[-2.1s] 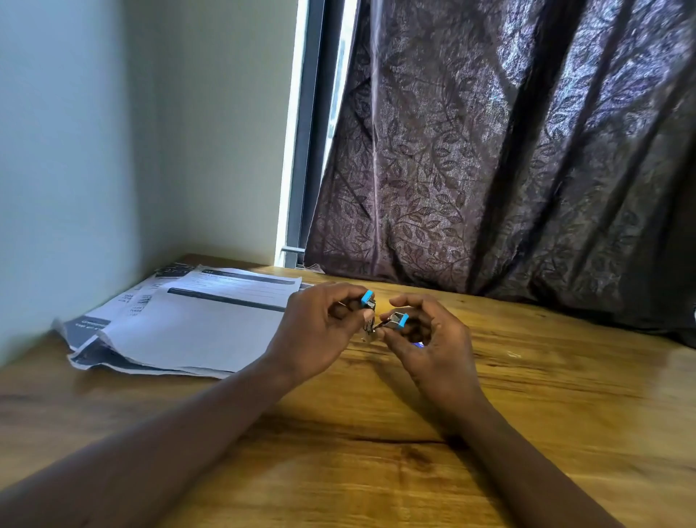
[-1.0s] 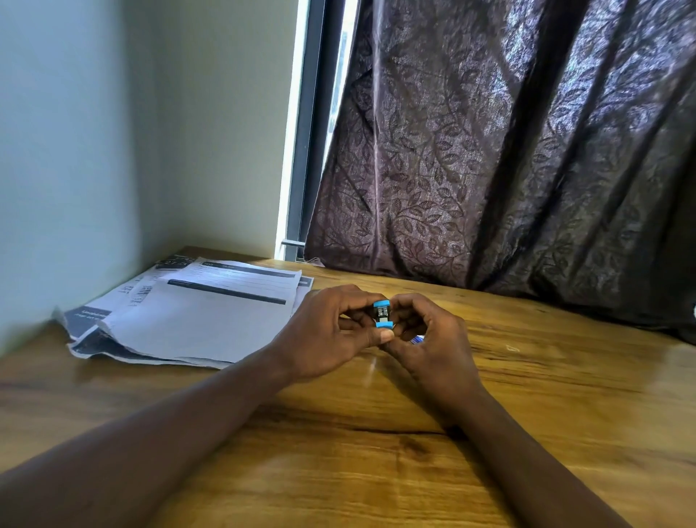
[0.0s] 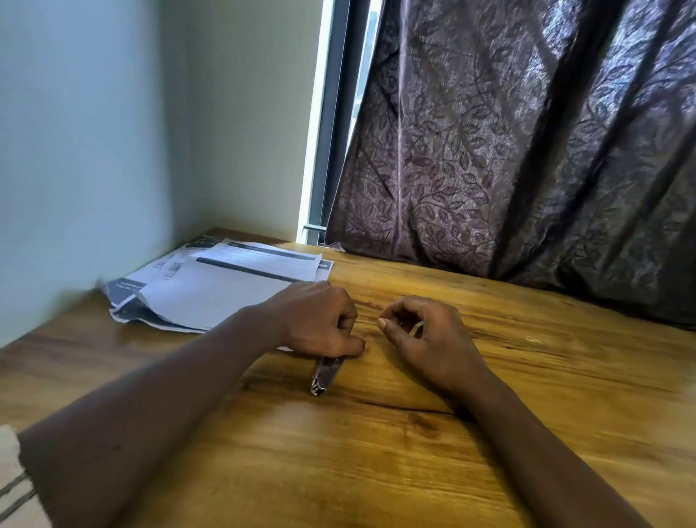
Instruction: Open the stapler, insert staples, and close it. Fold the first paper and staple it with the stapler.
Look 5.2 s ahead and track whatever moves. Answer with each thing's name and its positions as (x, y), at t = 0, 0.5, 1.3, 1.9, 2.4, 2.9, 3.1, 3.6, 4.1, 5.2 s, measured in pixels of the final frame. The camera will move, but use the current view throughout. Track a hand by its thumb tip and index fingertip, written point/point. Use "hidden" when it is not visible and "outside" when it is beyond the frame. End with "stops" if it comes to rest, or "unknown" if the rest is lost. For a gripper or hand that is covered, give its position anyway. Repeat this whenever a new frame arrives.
printed paper headed 3653 Desk Lamp: (234, 280) (234, 280) (261, 288) (314, 213) (439, 274) (475, 401) (473, 408) (487, 433) (462, 407) (494, 440)
left hand: (368, 343)/(338, 336) (379, 324)/(353, 322) (233, 255)/(207, 239) (256, 160)/(255, 144) (356, 273)/(364, 280) (392, 363)/(406, 308) (392, 373)/(410, 318) (404, 401)/(433, 342) (582, 515)/(542, 400) (488, 446)/(477, 383)
right hand: (381, 321)/(381, 321) (368, 329)/(369, 326) (360, 332)/(361, 325) (403, 282)/(391, 280) (490, 308)/(496, 284) (557, 410)/(570, 362) (551, 415)/(562, 370) (530, 391)/(533, 355) (527, 398)/(516, 368) outside/(484, 455)

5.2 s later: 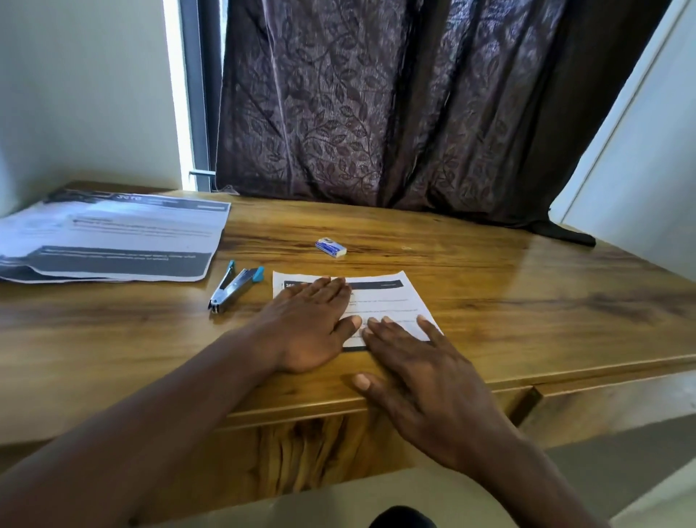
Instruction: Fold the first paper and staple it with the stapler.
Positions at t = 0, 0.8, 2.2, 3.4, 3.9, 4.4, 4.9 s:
metal stapler with blue tips: (233, 288) (233, 288) (233, 288) (233, 288) (222, 258) (229, 226) (243, 243)
printed paper headed 3653 Desk Lamp: (359, 308) (346, 312) (342, 316) (331, 302) (331, 302) (323, 302) (318, 311)
left hand: (360, 318)/(355, 280) (381, 336)/(358, 282) (281, 336)/(281, 289) (236, 286)/(213, 236) (221, 249)/(215, 226) (216, 205)/(225, 194) (236, 223)/(240, 212)
right hand: (365, 376)/(354, 321) (355, 288)/(347, 275) (299, 270)/(321, 268) (307, 252)/(312, 248) (295, 260)/(296, 251) (291, 259)/(291, 253) (277, 270)/(278, 257)

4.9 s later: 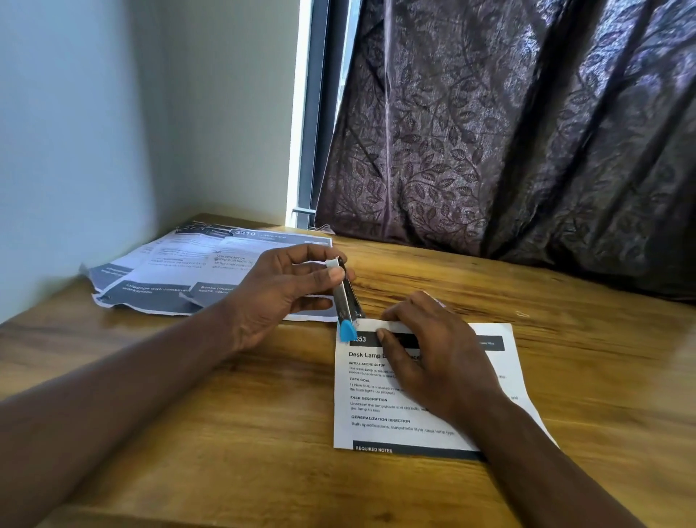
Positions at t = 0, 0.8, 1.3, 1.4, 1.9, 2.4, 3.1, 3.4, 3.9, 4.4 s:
metal stapler with blue tips: (343, 299) (358, 315) (360, 318) (359, 317) (364, 317) (311, 311) (299, 344) stops
printed paper headed 3653 Desk Lamp: (419, 392) (416, 400) (410, 405) (408, 404) (409, 404) (412, 394) (432, 378) (451, 361) (517, 265) (499, 270)
left hand: (338, 276)/(342, 262) (358, 292)/(359, 282) (361, 296)/(360, 288) (361, 296)/(360, 286) (372, 296)/(367, 290) (337, 270)/(332, 274) (370, 291)/(357, 309) (360, 315)/(365, 313) (424, 242)/(421, 228) (450, 300)/(427, 249)
right hand: (374, 333)/(376, 316) (360, 339)/(367, 327) (352, 357)/(375, 318) (353, 355)/(377, 322) (352, 356)/(374, 341) (378, 336)/(368, 315) (394, 322)/(394, 292) (425, 302)/(434, 267) (548, 289)/(558, 285) (538, 284)/(546, 280)

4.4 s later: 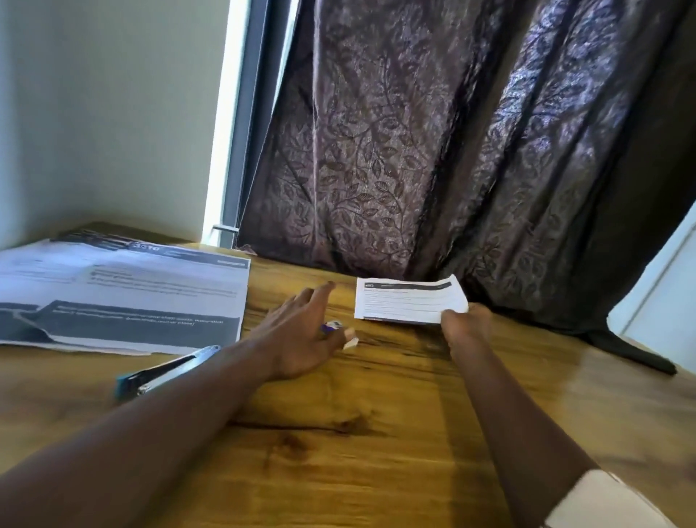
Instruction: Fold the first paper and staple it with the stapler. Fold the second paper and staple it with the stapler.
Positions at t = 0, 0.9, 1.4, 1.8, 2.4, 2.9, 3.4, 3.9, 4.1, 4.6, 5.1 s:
printed paper headed 3653 Desk Lamp: (410, 300) (395, 308) stops
printed paper headed 3410 Living Room: (152, 294) (152, 294) (152, 294) (141, 293) (148, 252) (188, 237) (197, 253) (306, 300) (337, 351) (324, 409) (309, 420)
left hand: (356, 331)/(339, 276) (354, 302)/(341, 261) (141, 259)/(116, 232) (132, 268)/(106, 240) (116, 209)/(118, 172) (112, 211)/(115, 184) (138, 232)/(134, 199) (205, 300)/(211, 290) (232, 357)/(237, 348) (281, 425)/(277, 386) (288, 447)/(303, 364)
right hand: (448, 316)/(456, 312) (395, 295)/(403, 283) (217, 292)/(231, 270) (191, 303)/(210, 285) (242, 268)/(268, 246) (277, 248)/(292, 217) (288, 251)/(284, 237) (434, 302)/(423, 289) (423, 348)/(434, 329) (391, 405)/(382, 369) (343, 410)/(343, 360)

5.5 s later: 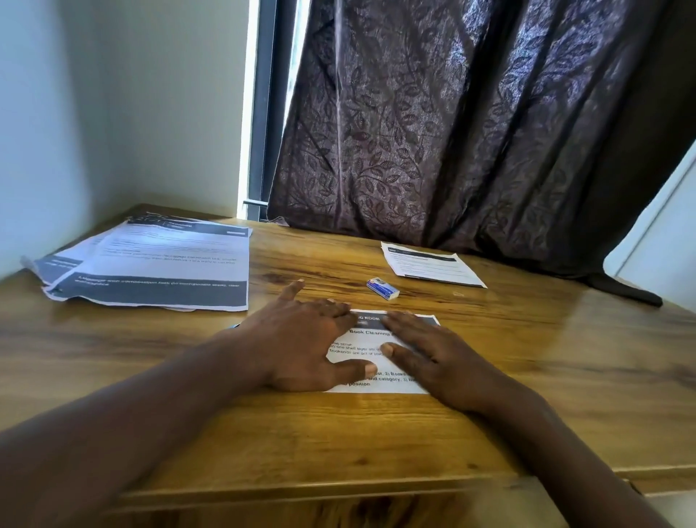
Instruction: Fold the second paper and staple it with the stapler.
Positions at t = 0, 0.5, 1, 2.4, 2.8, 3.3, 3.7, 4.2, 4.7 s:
metal stapler with blue tips: (258, 333) (258, 333) (258, 333) (258, 333) (258, 333) (258, 333) (258, 333) (292, 260) (300, 270)
printed paper headed 3410 Living Room: (370, 352) (379, 350) (391, 350) (383, 350) (374, 347) (383, 346) (386, 343) (378, 344) (367, 349)
left hand: (372, 367)/(363, 312) (373, 367)/(363, 309) (374, 364)/(363, 311) (323, 339)/(353, 368) (345, 318)/(333, 291) (340, 332)/(328, 300) (302, 286)/(244, 291) (296, 252)/(284, 263) (299, 263)/(299, 255)
right hand: (387, 345)/(380, 314) (385, 376)/(399, 379) (466, 375)/(482, 381) (379, 313)/(376, 308) (371, 312)/(368, 302) (343, 294)/(351, 297) (345, 285)/(356, 290) (338, 298)/(343, 298) (323, 304)/(324, 296)

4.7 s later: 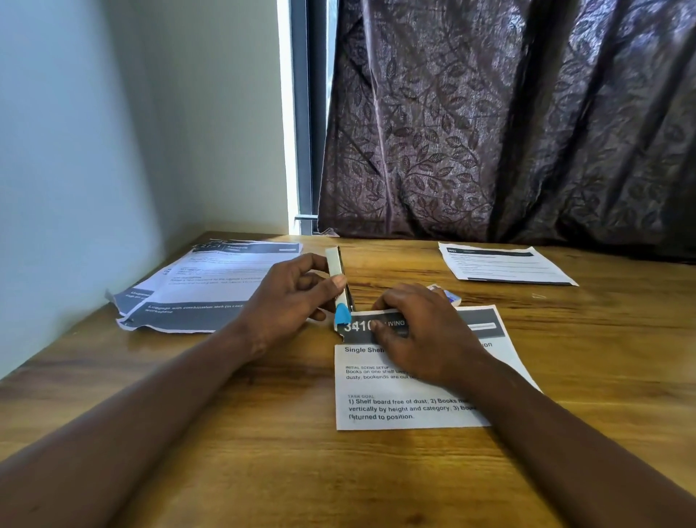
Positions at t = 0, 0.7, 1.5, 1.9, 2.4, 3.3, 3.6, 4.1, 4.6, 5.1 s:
metal stapler with blue tips: (339, 286) (334, 292) (336, 294) (332, 285) (320, 301) (312, 326) stops
printed paper headed 3410 Living Room: (424, 370) (419, 368) (421, 369) (422, 369) (424, 355) (438, 232) (482, 189) (497, 246) (503, 264) (510, 262)
left hand: (341, 278)/(341, 269) (340, 282)/(345, 286) (343, 285)/(344, 285) (337, 275)/(337, 282) (331, 300)/(322, 296) (359, 231)/(366, 229) (418, 191)/(421, 190) (449, 240)/(445, 243) (458, 260)/(444, 255) (457, 249)/(434, 257)
right hand: (370, 321)/(372, 311) (363, 319)/(366, 306) (363, 321)/(367, 308) (365, 322)/(369, 313) (384, 302)/(388, 298) (564, 229)/(560, 220) (509, 301)/(530, 297) (504, 300)/(532, 288) (504, 299)/(529, 291) (503, 299)/(525, 285)

